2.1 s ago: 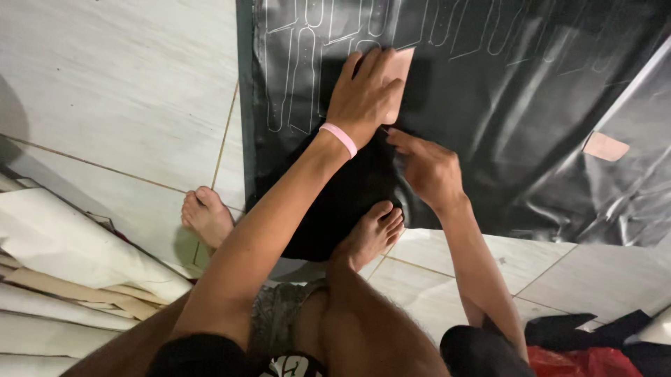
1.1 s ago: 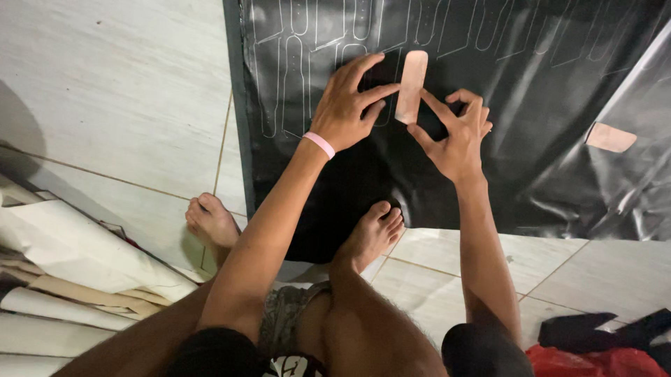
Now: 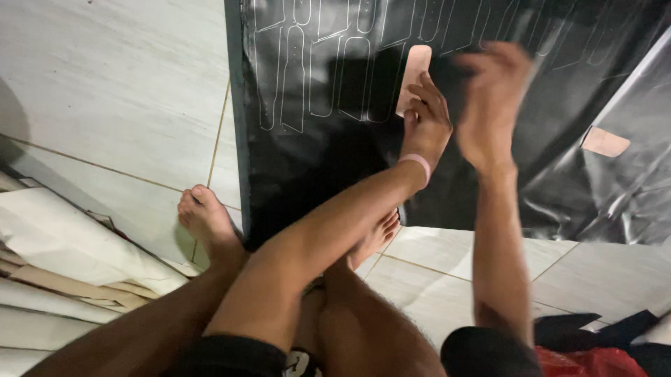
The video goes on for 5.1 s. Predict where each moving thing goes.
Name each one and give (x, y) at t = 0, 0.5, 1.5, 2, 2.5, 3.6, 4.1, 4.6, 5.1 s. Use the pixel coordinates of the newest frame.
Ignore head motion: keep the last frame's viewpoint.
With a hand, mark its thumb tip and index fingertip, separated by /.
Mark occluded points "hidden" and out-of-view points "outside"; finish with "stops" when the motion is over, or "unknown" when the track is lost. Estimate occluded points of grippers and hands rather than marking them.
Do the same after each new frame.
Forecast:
long pink template with one slanted end: (414, 80) (404, 96) (409, 104) (452, 115) (448, 109) (418, 126) (419, 118) (433, 111) (446, 120)
thin marking pen: hidden hidden (417, 149) hidden hidden hidden hidden (472, 94) (439, 164)
left hand: (405, 108)/(424, 85) (396, 122)/(415, 100) (403, 109)/(410, 93) (442, 163)/(434, 148) (415, 125)/(436, 111) (407, 153)/(420, 135) (409, 144)/(423, 124) (436, 137)/(441, 119) (434, 132)/(440, 121)
right hand: (476, 80)/(465, 66) (411, 124)/(408, 113) (443, 168)/(428, 155) (437, 152)/(467, 120) (434, 148)/(461, 114) (445, 159)/(442, 145) (445, 119)/(434, 116) (495, 95)/(484, 98) (457, 182)/(448, 169)

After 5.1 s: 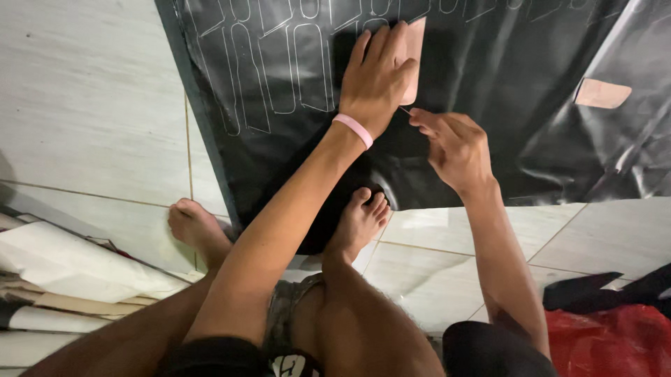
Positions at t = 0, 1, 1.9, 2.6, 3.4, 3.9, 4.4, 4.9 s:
long pink template with one slanted end: (413, 61) (453, 54) (457, 56) (442, 55) (450, 71) (429, 88) (442, 164) (370, 155)
thin marking pen: (409, 112) hidden hidden hidden (446, 117) (431, 139) hidden hidden
large black leather sheet with traced outlines: (432, 94) (432, 94) (432, 94) (432, 94) (432, 94) (432, 94) (432, 94) (415, 84)
left hand: (402, 77)/(407, 63) (422, 69)/(438, 50) (446, 81)/(447, 49) (438, 84)/(449, 62) (435, 90)/(441, 79) (423, 101)/(422, 93) (435, 194)/(441, 192) (319, 224)/(329, 180)
right hand: (434, 129)/(418, 115) (447, 103)/(466, 64) (454, 105)/(471, 68) (471, 62)/(463, 63) (470, 129)/(460, 120) (457, 159)/(441, 147) (457, 277)/(444, 265) (360, 296)/(353, 284)

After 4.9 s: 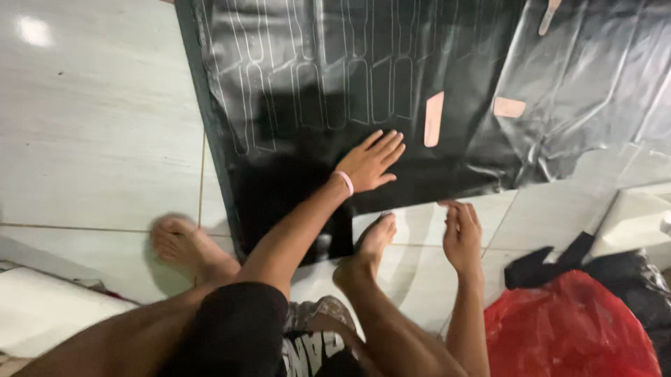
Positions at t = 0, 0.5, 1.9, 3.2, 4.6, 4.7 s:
long pink template with one slanted end: (433, 119) (433, 119) (338, 86) (345, 78) (320, 67) (322, 77)
large black leather sheet with traced outlines: (414, 94) (358, 61) (314, 95) stops
left hand: (394, 180)/(401, 143) (289, 172)/(303, 130) (319, 105)/(330, 80) (345, 108)/(357, 79) (327, 83)/(328, 80) (315, 95)/(322, 73)
right hand: (451, 206)/(442, 202) (387, 158)/(390, 139) (344, 124)/(358, 85) (367, 101)/(353, 98) (367, 55)/(351, 50) (361, 104)/(341, 87)

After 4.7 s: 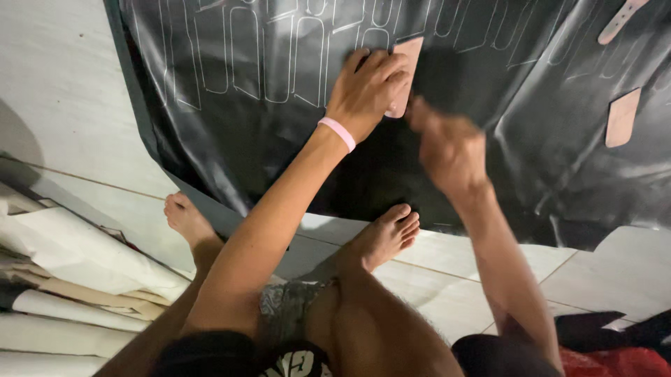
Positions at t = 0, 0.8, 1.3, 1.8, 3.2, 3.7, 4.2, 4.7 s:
long pink template with one slanted end: (405, 75) (422, 93) (415, 79) (409, 78) (411, 71) (408, 81) (435, 56) (428, 87)
thin marking pen: hidden (454, 122) hidden hidden (436, 46) (406, 134) (463, 130) hidden
left hand: (392, 100)/(405, 79) (415, 118)/(417, 116) (384, 97)/(399, 76) (377, 98)/(396, 77) (419, 102)/(421, 79) (398, 88)/(401, 85) (418, 71)/(416, 70) (396, 98)/(409, 79)
right hand: (437, 121)/(420, 101) (455, 116)/(456, 112) (408, 124)/(426, 92) (401, 123)/(420, 89) (460, 65)/(445, 59) (430, 153)/(415, 135) (485, 140)/(472, 144) (419, 132)/(441, 100)

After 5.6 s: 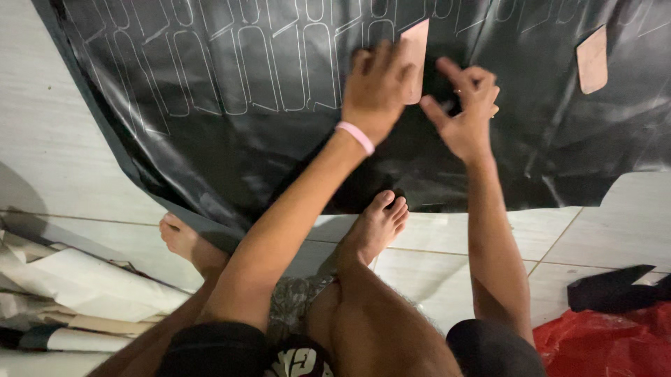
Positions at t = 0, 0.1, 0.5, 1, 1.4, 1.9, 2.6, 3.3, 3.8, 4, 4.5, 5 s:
long pink template with one slanted end: (414, 61) (414, 49) (417, 60) (414, 60) (413, 53) (409, 61) (442, 79) (395, 68) (394, 70) (393, 69) (395, 53) (396, 69)
thin marking pen: hidden hidden hidden (415, 29) (416, 67) (418, 108) hidden hidden hidden hidden hidden hidden
large black leather sheet with traced outlines: (373, 94) (373, 94) (373, 94) (373, 94) (373, 94) (373, 94) (366, 96) (347, 99) stops
left hand: (404, 85)/(409, 66) (414, 86)/(417, 61) (416, 93)/(431, 69) (424, 92)/(422, 67) (413, 82)/(416, 74) (407, 75)/(408, 58) (395, 121)/(390, 75) (365, 106)/(368, 71) (372, 104)/(380, 74) (372, 104)/(380, 74) (401, 89)/(399, 65) (394, 97)/(407, 74)
right hand: (427, 98)/(445, 65) (469, 66)/(480, 44) (431, 101)/(420, 93) (449, 37)/(433, 34) (466, 57)/(447, 43) (445, 118)/(428, 105) (432, 122)/(454, 91) (395, 108)/(411, 80) (393, 108)/(409, 82) (392, 108)/(408, 82) (421, 90)/(437, 66) (409, 100)/(394, 94)

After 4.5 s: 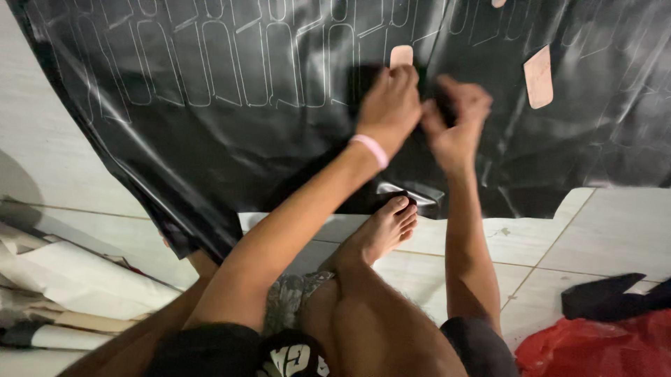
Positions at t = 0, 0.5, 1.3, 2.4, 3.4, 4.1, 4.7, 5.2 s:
long pink template with one slanted end: (401, 65) (400, 81) (403, 85) (435, 80) (432, 81) (433, 69) (430, 79) (434, 74)
thin marking pen: hidden hidden (416, 133) hidden hidden hidden hidden (475, 45)
left hand: (405, 101)/(404, 77) (398, 109)/(411, 86) (392, 101)/(401, 87) (408, 100)/(425, 76) (422, 108)/(420, 83) (431, 101)/(433, 76) (425, 106)/(434, 85) (439, 107)/(440, 85)
right hand: (426, 102)/(443, 78) (415, 111)/(401, 104) (437, 144)/(424, 133) (432, 122)/(450, 84) (425, 121)/(445, 87) (499, 81)/(506, 62) (458, 77)/(450, 77) (505, 63)/(490, 56)

